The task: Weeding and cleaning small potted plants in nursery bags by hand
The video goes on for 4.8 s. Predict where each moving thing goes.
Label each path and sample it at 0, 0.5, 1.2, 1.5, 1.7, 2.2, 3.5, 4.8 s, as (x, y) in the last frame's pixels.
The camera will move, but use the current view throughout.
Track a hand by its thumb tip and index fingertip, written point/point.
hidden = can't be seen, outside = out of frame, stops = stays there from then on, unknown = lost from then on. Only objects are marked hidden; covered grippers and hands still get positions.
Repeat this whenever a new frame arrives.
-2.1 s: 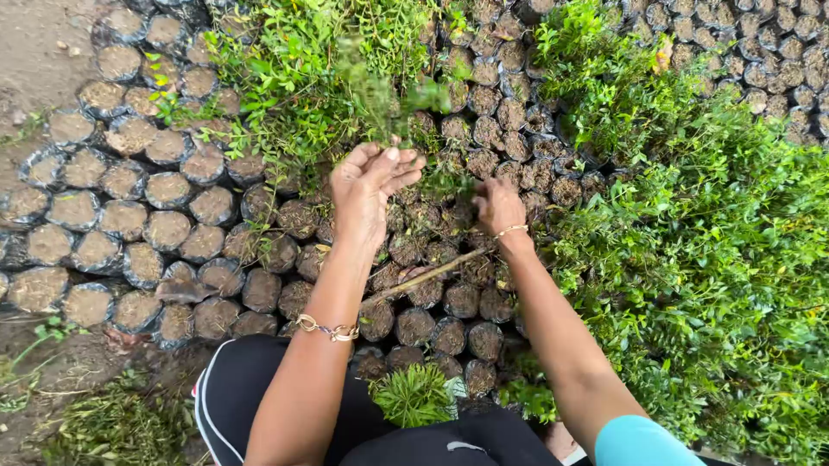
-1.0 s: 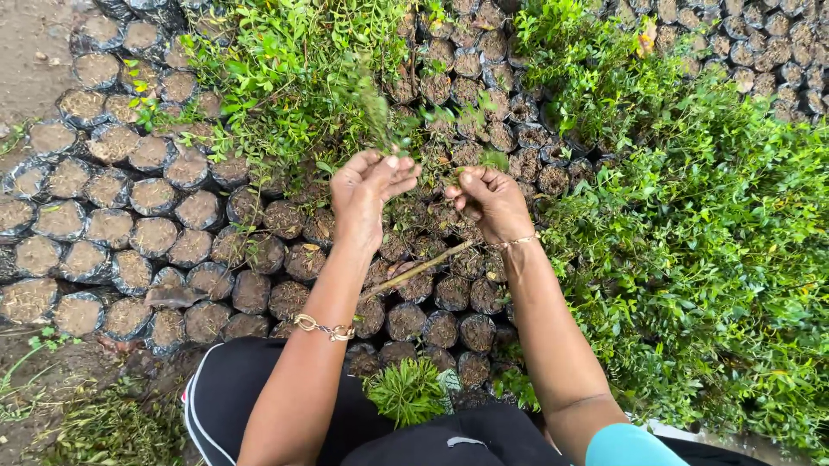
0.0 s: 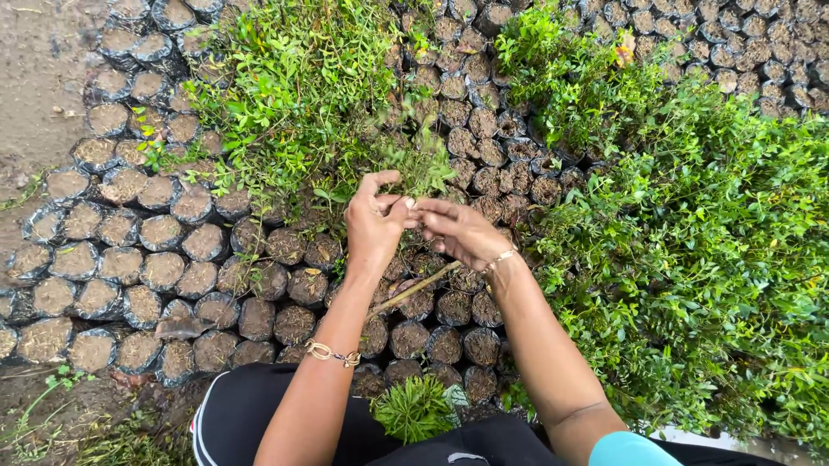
bunch of leafy green cuttings: (421, 162) (461, 157) (539, 85) (535, 96) (526, 95) (510, 93) hidden hidden
bunch of thin green stems: hidden hidden hidden hidden hidden hidden (333, 164) (361, 160)
left hand: (400, 204)/(398, 179) (410, 213)/(416, 203) (405, 199)/(380, 162) (399, 191)/(374, 155) (390, 190)/(363, 156) (254, 161)/(224, 137) (338, 197)/(342, 193) (364, 199)/(370, 193)
right hand: (424, 215)/(415, 210) (429, 196)/(428, 186) (516, 121)/(531, 124) (514, 135)/(527, 126) (509, 135)/(528, 119) (500, 131)/(524, 105) (378, 160)/(383, 166) (410, 187)/(409, 188)

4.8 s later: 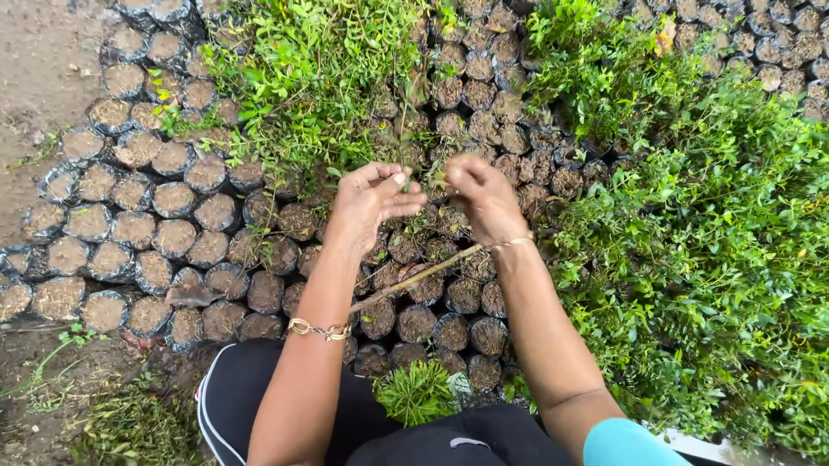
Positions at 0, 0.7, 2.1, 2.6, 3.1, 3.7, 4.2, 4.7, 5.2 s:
bunch of thin green stems: (402, 136) (333, 99) (360, 111) (395, 123) (435, 178) (481, 222) (619, 156) (603, 146) hidden
left hand: (401, 177)/(407, 171) (335, 145)/(332, 135) (370, 161)/(365, 148) (390, 173)/(388, 161) (417, 198)/(419, 189) (457, 226)/(464, 216) (439, 199)/(430, 172) (385, 167)/(370, 136) (250, 130)/(233, 102)
right hand: (450, 169)/(448, 169) (390, 161)/(408, 153) (446, 183)/(450, 168) (432, 175)/(435, 175) (442, 194)/(434, 163) (489, 223)/(485, 222) (617, 185)/(617, 183) (601, 177)/(600, 178) (501, 151)/(505, 145)

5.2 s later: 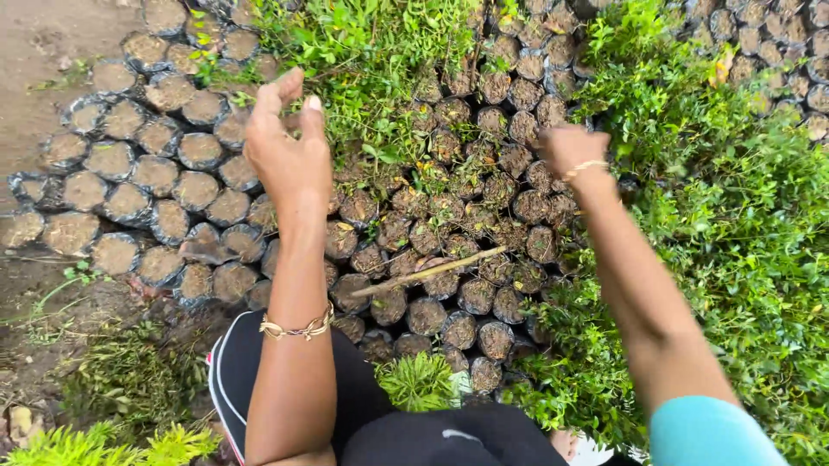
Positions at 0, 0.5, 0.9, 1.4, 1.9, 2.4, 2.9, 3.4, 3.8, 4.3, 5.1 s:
small wilted sprig: hidden (481, 142) (516, 168) hidden hidden hidden hidden hidden hidden hidden hidden
small bunch of green seedlings: hidden hidden hidden hidden (492, 145) (520, 141) (492, 149) (608, 119) (549, 142) (547, 144) (603, 117)
left hand: (309, 107)/(296, 76) (354, 125)/(355, 95) (497, 191)/(495, 187) (48, 371)/(47, 300) (420, 200)/(420, 180) (422, 210)/(430, 183) (487, 202)/(496, 170) (431, 220)/(436, 218) (475, 198)/(481, 196) (481, 195)/(473, 194) (218, 291)/(204, 254)
right hand: (544, 156)/(549, 151) (495, 148)/(496, 141) (524, 155)/(499, 154) (486, 170)/(491, 149) (490, 177)/(489, 169) (514, 169)/(509, 174) (492, 190)/(492, 197) (579, 156)/(573, 153) (536, 179)/(540, 190) (534, 183)/(535, 190) (583, 146)/(577, 145)

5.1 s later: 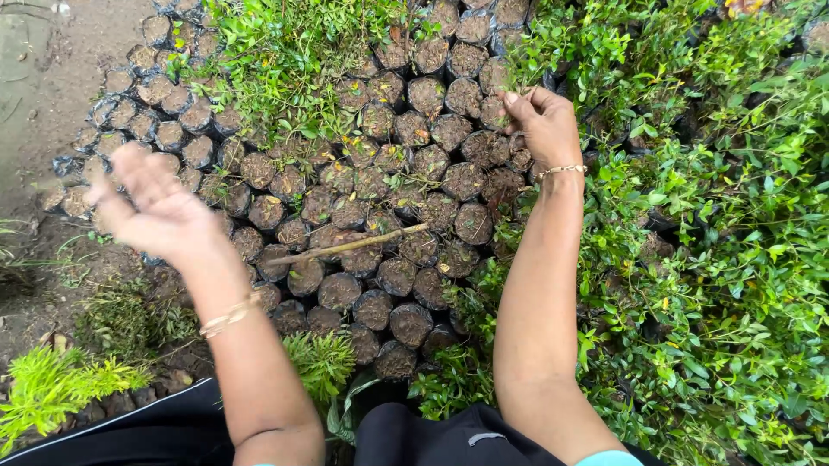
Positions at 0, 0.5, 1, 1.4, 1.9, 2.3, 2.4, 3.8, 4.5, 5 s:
small bunch of green seedlings: (526, 62) (517, 68) (518, 68) (491, 74) (393, 122) (493, 53) (517, 45) (428, 128) (435, 126) (431, 120)
scraggly weed clump: hidden hidden (298, 147) (399, 166) (384, 171) (85, 202) hidden hidden hidden hidden
left hand: (94, 193)/(100, 171) (383, 175)/(389, 175) (311, 173)/(318, 174) (375, 181)/(371, 179) (371, 186)/(375, 182) (75, 200)/(48, 190) (129, 196)/(148, 180) (59, 200)/(63, 185) (69, 254)/(99, 239) (295, 160)/(299, 162)
right hand: (507, 98)/(503, 99) (505, 96)/(509, 104) (503, 97)/(505, 104) (470, 109)/(476, 122) (399, 133)/(396, 129) (478, 90)/(473, 80) (495, 84)/(494, 81) (425, 150)/(422, 156) (435, 146)/(433, 151) (429, 142)/(428, 148)

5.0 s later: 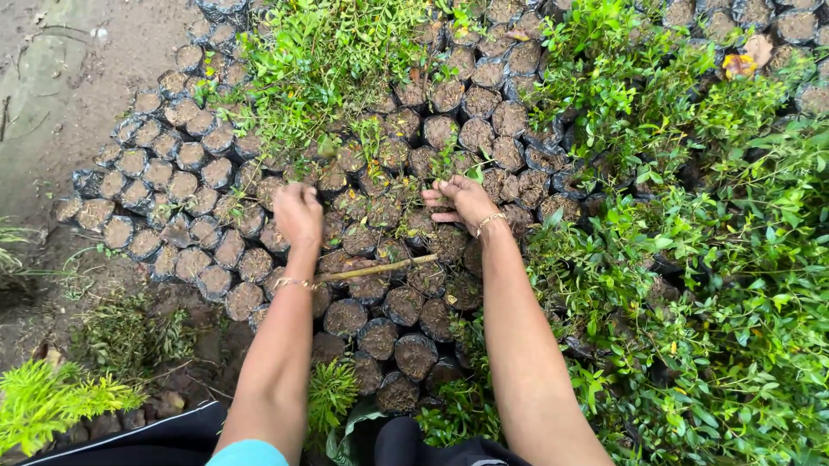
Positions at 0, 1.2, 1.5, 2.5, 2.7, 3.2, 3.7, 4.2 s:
small bunch of green seedlings: (443, 160) (422, 128) (431, 122) (402, 126) (435, 122) (374, 155) (456, 170) (622, 153)
left hand: (310, 191)/(313, 194) (399, 177)/(393, 170) (409, 182)/(404, 175) (405, 184)/(403, 174) (402, 186)/(408, 175) (362, 202)/(368, 206) (404, 213)/(414, 207) (398, 243)/(396, 213)
right hand: (440, 181)/(439, 186) (423, 157)/(429, 163) (424, 153)/(432, 156) (412, 169)/(423, 178) (420, 174)/(421, 176) (387, 225)/(386, 216) (425, 191)/(430, 187) (594, 170)/(593, 179)

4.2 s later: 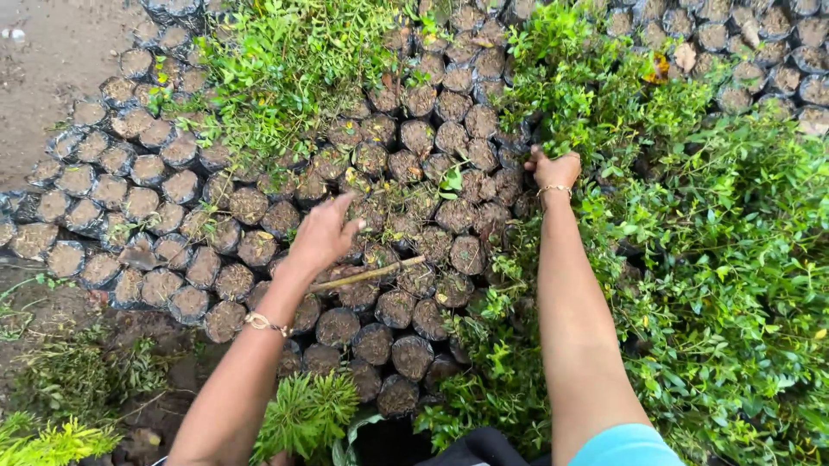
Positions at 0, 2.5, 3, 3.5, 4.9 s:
small bunch of green seedlings: (560, 132) (522, 125) hidden hidden hidden
right hand: (536, 149)/(536, 157) (513, 154)/(527, 138) (432, 194)/(406, 167) (402, 222)/(396, 211) (231, 227)/(241, 222)

